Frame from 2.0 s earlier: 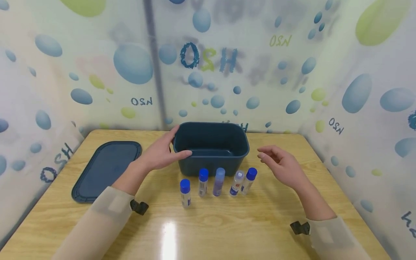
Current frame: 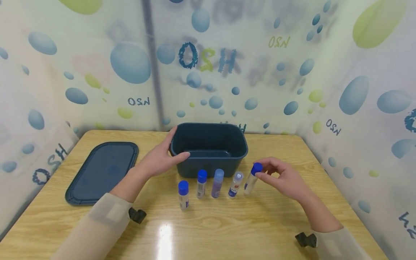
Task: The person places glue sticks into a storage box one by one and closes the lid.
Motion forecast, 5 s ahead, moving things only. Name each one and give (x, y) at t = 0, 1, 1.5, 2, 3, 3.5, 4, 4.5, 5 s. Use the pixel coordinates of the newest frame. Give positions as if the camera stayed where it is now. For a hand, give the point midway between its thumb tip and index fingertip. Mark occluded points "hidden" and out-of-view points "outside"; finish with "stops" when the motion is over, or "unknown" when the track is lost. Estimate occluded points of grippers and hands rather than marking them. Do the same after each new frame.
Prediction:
clear glue stick with dark blue cap: (253, 178) (259, 130) (236, 120) (216, 128) (204, 135) (200, 139) (198, 144) (196, 145) (194, 143)
right hand: (253, 171) (261, 118) (235, 109) (214, 118) (201, 126) (197, 130) (195, 136) (194, 136) (191, 135)

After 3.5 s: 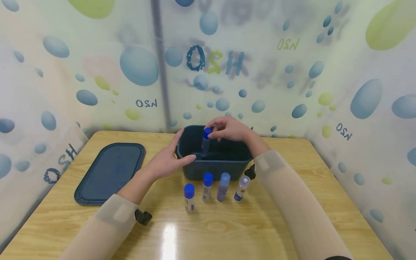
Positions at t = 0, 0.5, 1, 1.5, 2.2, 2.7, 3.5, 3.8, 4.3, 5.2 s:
clear glue stick with dark blue cap: (206, 142) (204, 146) (202, 147) (200, 145) stops
right hand: (203, 132) (202, 138) (200, 138) (197, 137) (197, 138) (199, 134) (226, 130) (239, 141) (247, 168) (242, 184)

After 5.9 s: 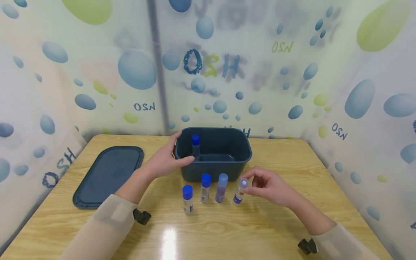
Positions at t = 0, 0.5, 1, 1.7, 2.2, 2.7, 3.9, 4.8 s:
white glue stick with red and blue label: (241, 191) (245, 190) (252, 177) (250, 148) (242, 129) (225, 132) (209, 141) (208, 147)
right hand: (240, 187) (245, 183) (251, 168) (252, 134) (242, 113) (223, 119) (205, 130) (205, 140)

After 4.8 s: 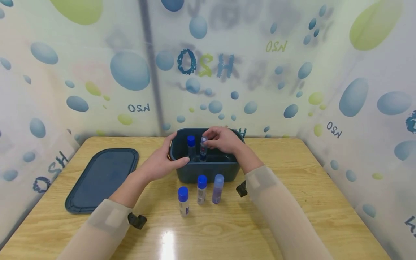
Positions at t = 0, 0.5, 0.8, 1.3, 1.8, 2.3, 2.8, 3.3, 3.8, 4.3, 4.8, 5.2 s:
right hand: (200, 141) (200, 140) (199, 140) (200, 140) (200, 139) (199, 135) (203, 124) (211, 132) (219, 158) (224, 175) (219, 181) (215, 181)

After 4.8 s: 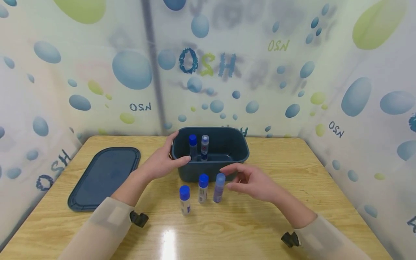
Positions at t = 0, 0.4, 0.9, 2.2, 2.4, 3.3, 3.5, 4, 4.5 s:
purple glue stick with light blue cap: (219, 188) (219, 188) (220, 189) (232, 184) (234, 181) (234, 144) (234, 137) (228, 135) (221, 139)
right hand: (220, 180) (216, 180) (217, 181) (231, 174) (233, 169) (235, 131) (234, 122) (226, 122) (217, 127)

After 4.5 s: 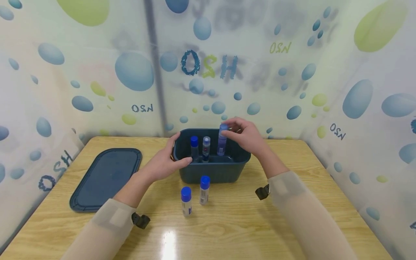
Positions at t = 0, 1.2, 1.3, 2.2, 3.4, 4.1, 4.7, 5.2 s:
purple glue stick with light blue cap: (222, 140) (219, 144) stops
right hand: (218, 129) (215, 136) (214, 136) (214, 139) (214, 138) (214, 136) (217, 131) (218, 147)

